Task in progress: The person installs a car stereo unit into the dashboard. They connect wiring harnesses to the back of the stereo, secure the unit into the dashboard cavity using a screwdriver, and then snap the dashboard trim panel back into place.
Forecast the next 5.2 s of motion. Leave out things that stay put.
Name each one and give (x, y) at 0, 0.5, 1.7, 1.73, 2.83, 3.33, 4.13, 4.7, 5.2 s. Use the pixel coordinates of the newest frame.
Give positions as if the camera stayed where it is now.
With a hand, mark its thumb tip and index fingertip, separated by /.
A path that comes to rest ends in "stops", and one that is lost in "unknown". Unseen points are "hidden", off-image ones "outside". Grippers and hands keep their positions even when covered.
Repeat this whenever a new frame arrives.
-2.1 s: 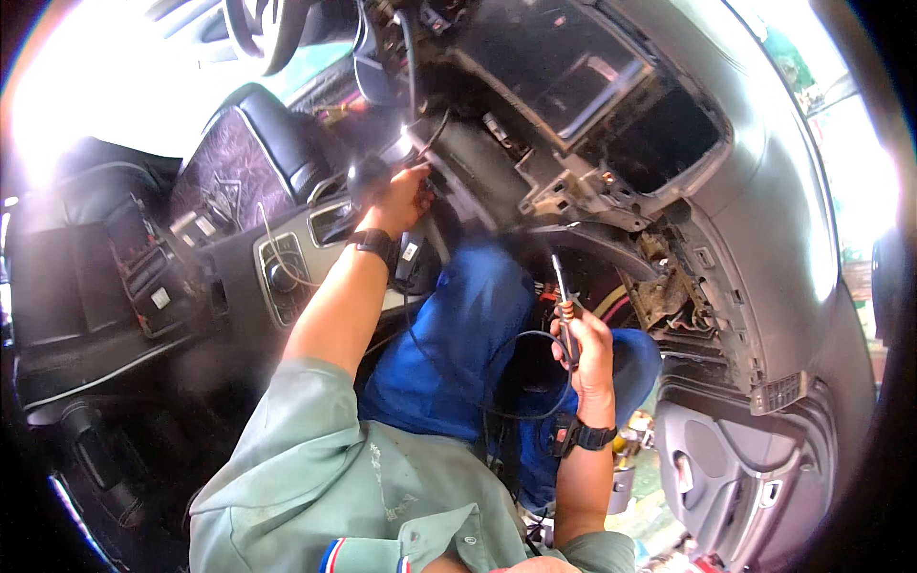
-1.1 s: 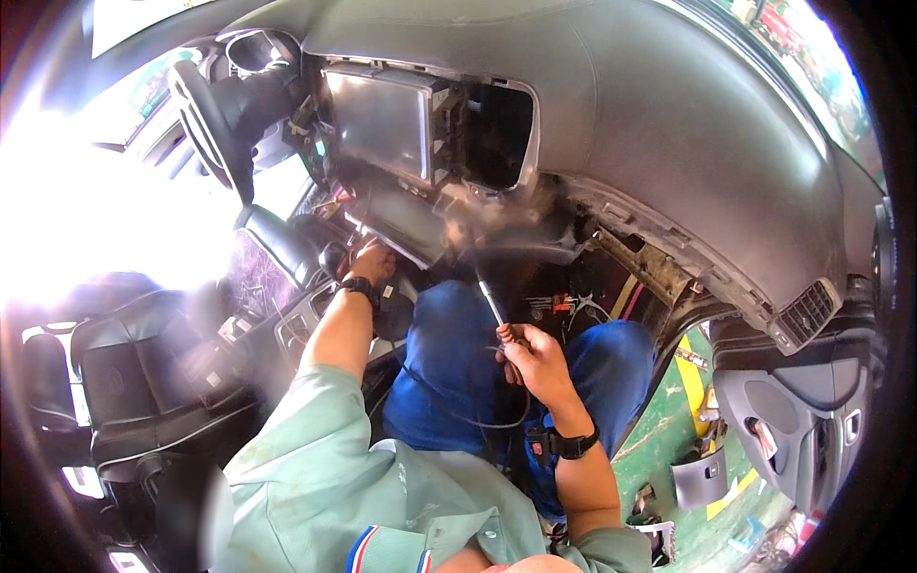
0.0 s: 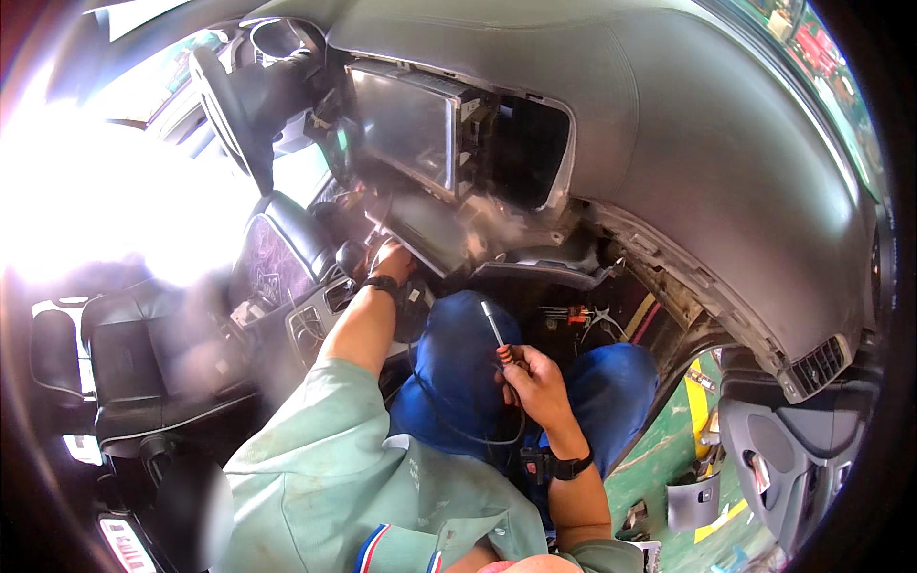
left hand: (410, 259)/(412, 249) (397, 270)/(398, 259) (405, 263)/(406, 258) (404, 263)/(406, 257) (407, 266)/(406, 259) (399, 253)/(398, 262) (405, 264)/(404, 261) stops

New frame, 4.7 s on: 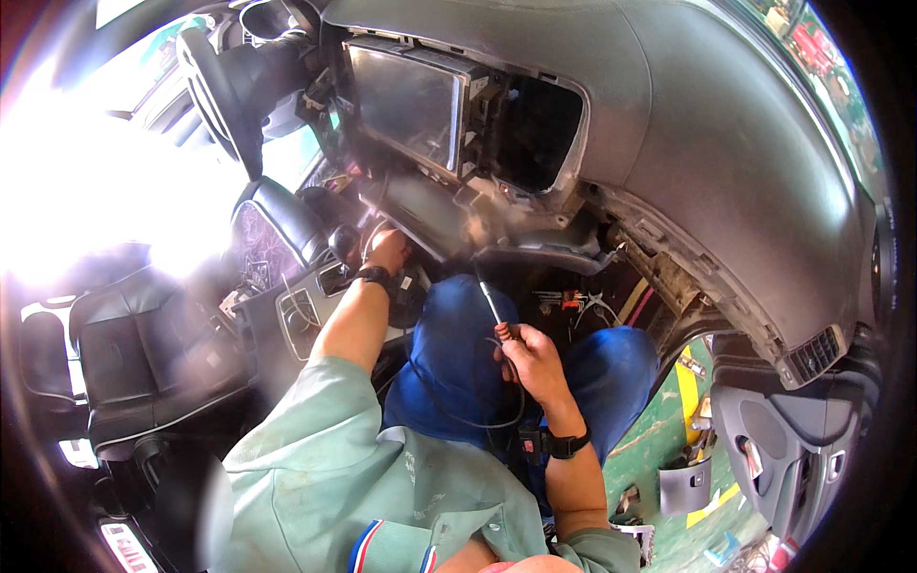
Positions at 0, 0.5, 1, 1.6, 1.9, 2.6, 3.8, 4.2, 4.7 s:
orange-handled socket screwdriver: (502, 329) (501, 329) (499, 330) (578, 341) (573, 342) (562, 333) (565, 332) (558, 331) (544, 326)
gray console storage box: (421, 213) (421, 213) (421, 213) (421, 213) (421, 213) (421, 213) (411, 228) stops
left hand: (400, 236)/(398, 246) (402, 250)/(400, 243) (389, 241)/(389, 244) (425, 260)/(424, 257) (545, 353)/(545, 341) (413, 218)/(422, 235) (418, 235)/(426, 235) (419, 238)/(427, 239) (423, 237)/(429, 242)
right hand: (503, 340)/(494, 335) (504, 338)/(496, 336) (502, 336)/(494, 336) (559, 336)/(555, 345) (560, 337)/(552, 338) (549, 344)/(545, 340) (554, 338)/(547, 340) (545, 336)/(539, 339) (535, 327)/(530, 335)

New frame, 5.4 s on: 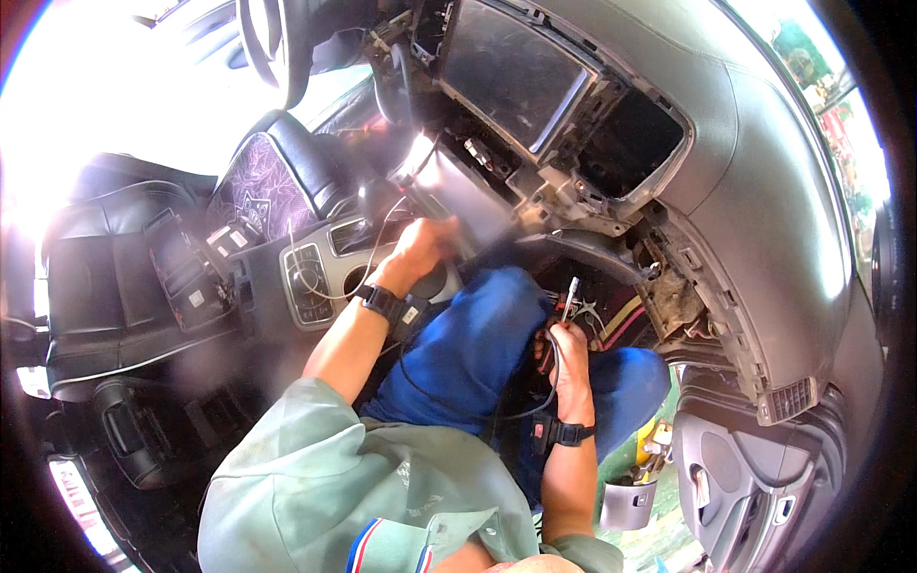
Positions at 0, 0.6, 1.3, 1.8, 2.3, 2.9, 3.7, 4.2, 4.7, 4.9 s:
orange-handled socket screwdriver: (563, 318) (561, 313) (557, 322) (565, 325) (565, 333) (563, 333) (551, 327) (561, 333) stops
left hand: (454, 219)/(460, 219) (456, 219)/(460, 221) (462, 217)/(456, 220) (457, 211)/(455, 216) (459, 210)/(454, 212) (464, 213)/(460, 210) (502, 243)/(504, 192) (501, 240)/(505, 195) (498, 242)/(500, 203) (490, 249)/(485, 219)
right hand: (553, 321)/(547, 326) (549, 317)/(543, 322) (545, 326)/(541, 331) (551, 331)/(546, 334) (554, 334)/(548, 341) (553, 334)/(547, 339) (539, 335)/(533, 339) (548, 338)/(544, 342) stops

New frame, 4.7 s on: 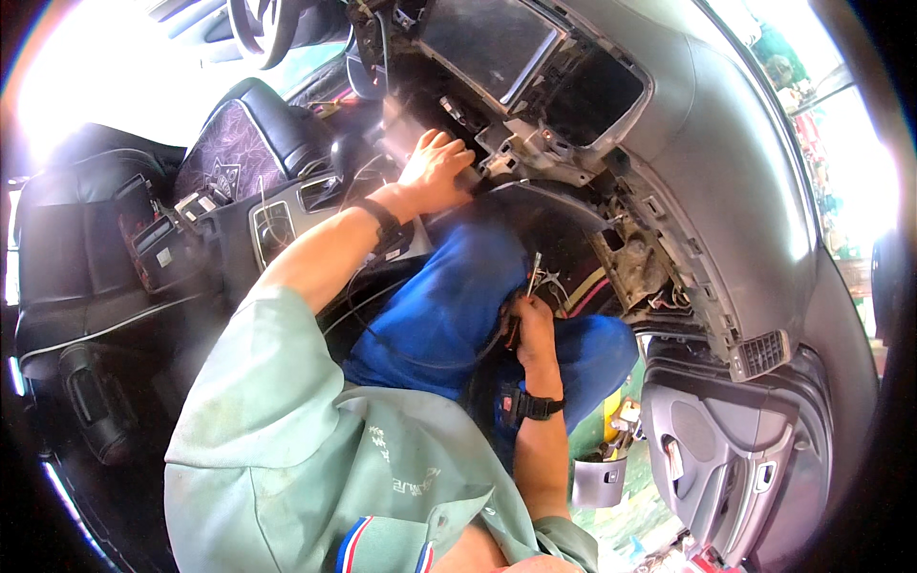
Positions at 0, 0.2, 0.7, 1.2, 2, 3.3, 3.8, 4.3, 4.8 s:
gray console storage box: (424, 149) (423, 148) (412, 150) (409, 157) (411, 160) (417, 171) (419, 168) (418, 169) (425, 164)
left hand: (466, 198)/(468, 161) (458, 205)/(454, 174) (443, 199)/(449, 166) (451, 203)/(449, 174) (441, 195)/(438, 173) (374, 154)/(370, 128) (373, 155)/(369, 143) (376, 145)/(363, 136) (375, 127)/(375, 135)
right hand: (516, 300)/(512, 303) (516, 297)/(512, 301) (509, 294)/(504, 297) (530, 289)/(523, 283) (516, 307)/(520, 305) (469, 217)/(491, 190) (437, 187)/(459, 165) (449, 182)/(466, 170) (448, 186)/(477, 181)

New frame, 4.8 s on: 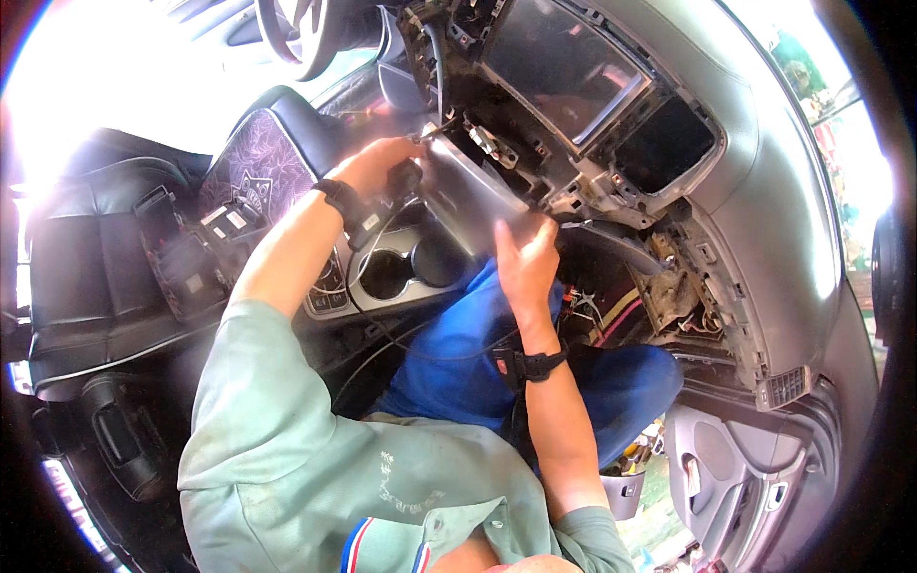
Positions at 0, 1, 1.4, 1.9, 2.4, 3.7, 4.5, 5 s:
black wiring connector: (431, 133) (431, 133) (431, 133) (431, 133) (431, 133) (431, 133) (425, 140) (424, 158)
left hand: (418, 149)/(418, 157) (414, 154)/(406, 168) (433, 164)/(419, 169) (424, 174)/(416, 175) (423, 163)/(415, 167) (409, 180)/(401, 173) (434, 171)/(422, 171) (423, 179)/(412, 176)
right hand: (502, 221)/(531, 215) (491, 230)/(524, 233) (495, 229)/(521, 233) (495, 229)/(527, 234) (503, 222)/(525, 231) (503, 218)/(530, 223) (501, 219)/(527, 222) (496, 227)/(524, 230)

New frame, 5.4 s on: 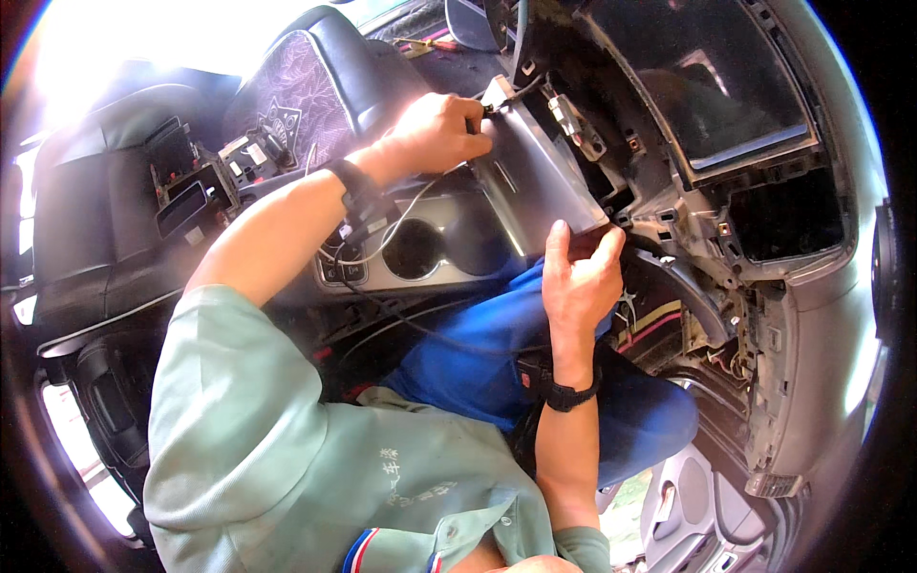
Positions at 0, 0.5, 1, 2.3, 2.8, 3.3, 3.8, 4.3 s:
gray console storage box: (539, 175) (530, 160) (533, 153) (534, 154) (534, 144) (531, 139) (530, 139) (522, 133)
black wiring connector: (486, 110) (486, 105) (484, 104) (493, 90) (490, 112) (501, 129) stops
left hand: (479, 144)/(465, 135) (482, 139)/(469, 133) (481, 134)/(472, 130) (478, 110)/(483, 94) (472, 127)/(472, 116) (466, 110)/(483, 108) (491, 225)/(496, 229) (511, 200)/(511, 204)
right hand: (559, 222)/(589, 232) (506, 227)/(523, 170) (526, 201)/(529, 150) (531, 206)/(539, 166) (536, 209)/(552, 162) (531, 219)/(565, 163) (531, 211)/(564, 157) (524, 207)/(559, 158)

